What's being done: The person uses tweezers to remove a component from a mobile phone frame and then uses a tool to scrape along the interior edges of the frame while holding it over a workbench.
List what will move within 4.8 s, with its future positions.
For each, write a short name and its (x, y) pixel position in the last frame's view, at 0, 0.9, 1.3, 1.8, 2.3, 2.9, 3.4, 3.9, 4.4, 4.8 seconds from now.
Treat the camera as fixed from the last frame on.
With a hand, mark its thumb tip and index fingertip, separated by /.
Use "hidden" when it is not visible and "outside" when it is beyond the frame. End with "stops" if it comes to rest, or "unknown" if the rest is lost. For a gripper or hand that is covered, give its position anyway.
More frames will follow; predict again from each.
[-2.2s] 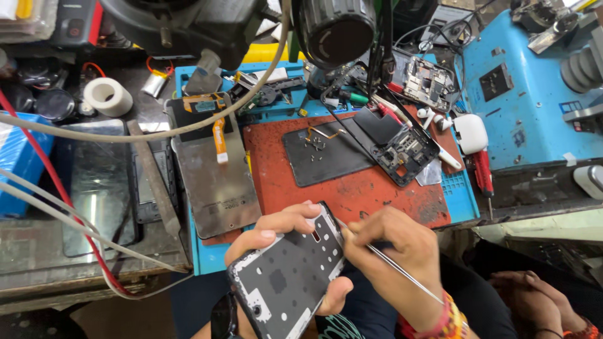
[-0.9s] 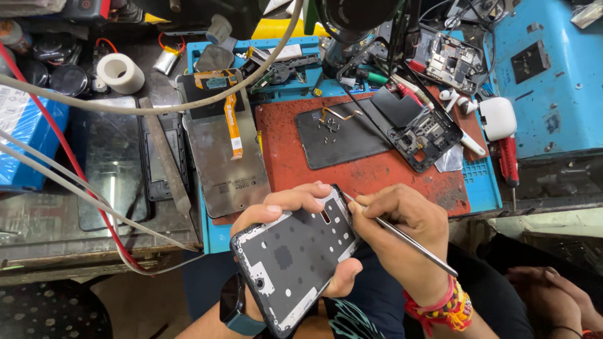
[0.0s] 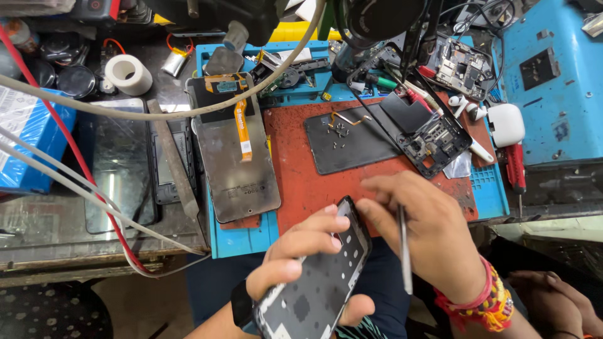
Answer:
black phone frame with white dots: (316, 282) (314, 283) (313, 281) (313, 276) (312, 276) (307, 267) (308, 267) (305, 268) (299, 266) (299, 267)
metal tweezers: (404, 243) (373, 246) (389, 249) (431, 249) (377, 245) (441, 240) (411, 265) (469, 304) (473, 278) (479, 284)
left hand: (372, 306)/(296, 256) (371, 312)/(300, 270) (369, 312)/(299, 269) (372, 307)/(297, 255) (371, 307)/(297, 255) (370, 293)/(290, 235) (372, 292)/(293, 233) (368, 292)/(286, 233) (357, 294)/(278, 231) (360, 291)/(279, 231)
right hand: (368, 203)/(369, 187) (360, 213)/(364, 209) (360, 213)/(362, 205) (389, 211)/(396, 213) (355, 207)/(359, 198) (400, 206)/(409, 211) (386, 234)/(395, 232) (436, 249)/(416, 233) (454, 233)/(429, 219) (449, 236)/(420, 219)

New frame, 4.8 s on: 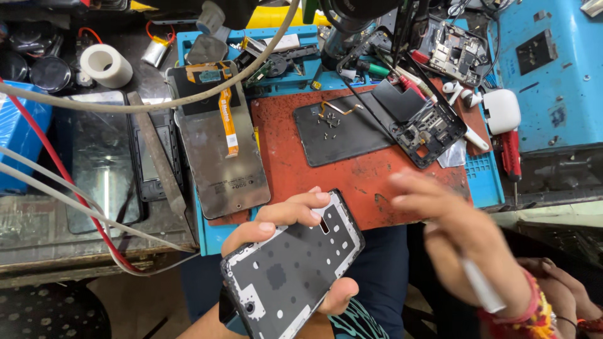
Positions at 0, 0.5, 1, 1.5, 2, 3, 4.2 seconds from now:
black phone frame with white dots: (292, 265) (297, 268) (305, 269) (334, 273) (327, 262) (333, 272) (337, 270)
metal tweezers: (476, 278) (486, 255) (439, 277) (438, 280) (435, 270) (397, 271) (405, 263)
left hand: (355, 288)/(270, 228) (357, 297)/(274, 232) (363, 301)/(280, 267) (378, 303)/(360, 283) (359, 276)/(356, 307) (356, 313)/(350, 299) (348, 305)/(365, 315)
right hand: (447, 229)/(417, 212) (474, 229)/(449, 245) (380, 249)/(397, 259) (376, 252)/(396, 260) (379, 253)/(396, 254) (348, 237)/(369, 245) (352, 233)/(371, 242)

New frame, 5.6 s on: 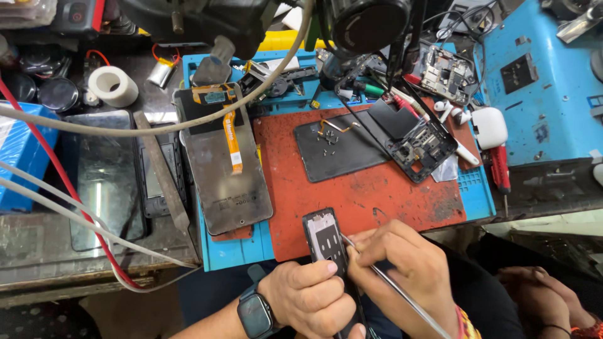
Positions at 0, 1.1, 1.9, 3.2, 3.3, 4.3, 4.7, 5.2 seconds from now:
metal tweezers: (400, 290) (403, 264) (401, 267) (390, 258) (390, 257) (359, 252) (472, 257) (411, 271)
left hand: (355, 319)/(358, 317) (342, 279)/(338, 304) (359, 319)/(353, 307) (346, 285)/(360, 328) (344, 278)/(360, 326) (343, 285)/(344, 328) (357, 275)/(342, 325) (349, 277)/(350, 327)
right hand: (346, 255)/(363, 257) (352, 235)/(367, 241) (348, 234)/(364, 241) (344, 229)/(358, 233) (345, 227)/(358, 232) (340, 220)/(348, 216) (423, 198)/(410, 218) (364, 255)/(377, 256)

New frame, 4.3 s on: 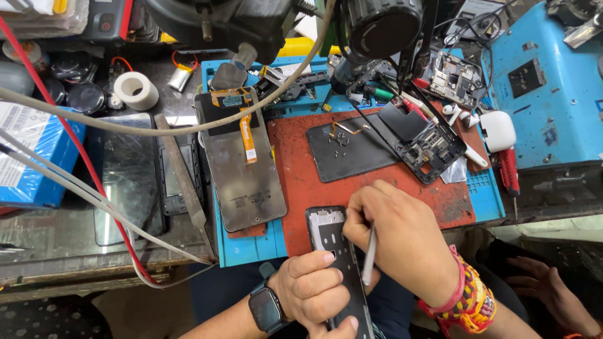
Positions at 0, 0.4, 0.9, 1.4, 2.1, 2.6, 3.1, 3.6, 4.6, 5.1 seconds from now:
black phone frame with white dots: (340, 281) (339, 276) (342, 277) (341, 276) (340, 276) (340, 277) (340, 277) (337, 274) (348, 324) (346, 333)
metal tweezers: (370, 250) (483, 254) (421, 268) (406, 295) (411, 293) (421, 295) (414, 301) (457, 293) (423, 312) (491, 309)
left hand: (353, 283)/(356, 324) (367, 273)/(354, 320) (360, 275)/(362, 323) (353, 296)/(362, 323) (351, 294)/(359, 321) (351, 295)/(360, 323) (357, 283)/(358, 323) (371, 277)/(349, 323) (304, 297)/(324, 226) (293, 269)/(372, 258)
right hand: (351, 218)/(359, 214) (433, 196)/(420, 216) (374, 253)/(387, 253) (363, 264)/(378, 266) (363, 262)/(378, 263) (367, 273)/(386, 275) (366, 272)/(386, 277) (414, 259)/(408, 253) (375, 290)/(361, 297) (526, 292)/(462, 303)

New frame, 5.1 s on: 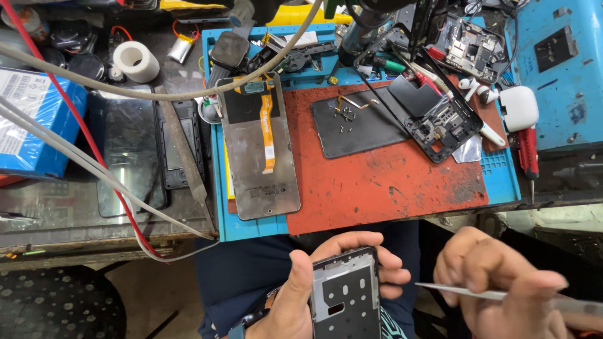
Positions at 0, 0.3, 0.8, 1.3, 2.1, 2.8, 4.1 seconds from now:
black phone frame with white dots: (347, 313) (349, 315) (348, 316) (349, 317) (356, 320) (359, 319) (358, 309)
metal tweezers: (504, 297) (477, 299) (434, 303) (435, 305) (433, 288) (439, 289) (403, 305)
left hand: (294, 246)/(378, 239) (301, 240)/(381, 245) (309, 241)/(383, 251) (311, 239)/(383, 252) (316, 247)/(390, 253) (318, 245)/(395, 256) (319, 242)/(380, 247)
right hand: (544, 280)/(472, 290) (430, 282)/(460, 286) (399, 286)/(423, 299) (401, 290)/(420, 297) (390, 274)/(393, 248) (404, 271)/(411, 266) (376, 285)/(395, 301)

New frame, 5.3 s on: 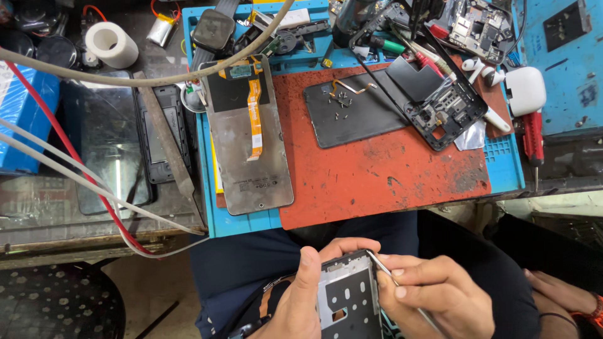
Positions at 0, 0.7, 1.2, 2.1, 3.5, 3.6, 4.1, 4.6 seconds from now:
black phone frame with white dots: (351, 313) (351, 313) (354, 314) (363, 317) (380, 315) (368, 302) (353, 287) (348, 219)
metal tweezers: (415, 301) (440, 294) (438, 293) (427, 305) (457, 304) (539, 299) (461, 288) (405, 236)
left hand: (303, 244)/(371, 250) (303, 243)/(376, 252) (305, 243)/(381, 256) (312, 246)/(393, 259) (325, 251)/(404, 259) (305, 248)/(394, 239) (345, 320)/(304, 237) (344, 250)/(348, 184)
right hand: (379, 284)/(396, 291) (397, 275)/(416, 279) (387, 288)/(408, 281) (375, 297)/(399, 292) (388, 285)/(380, 257) (424, 262)/(416, 241) (408, 256)/(398, 230) (407, 203)/(383, 172)

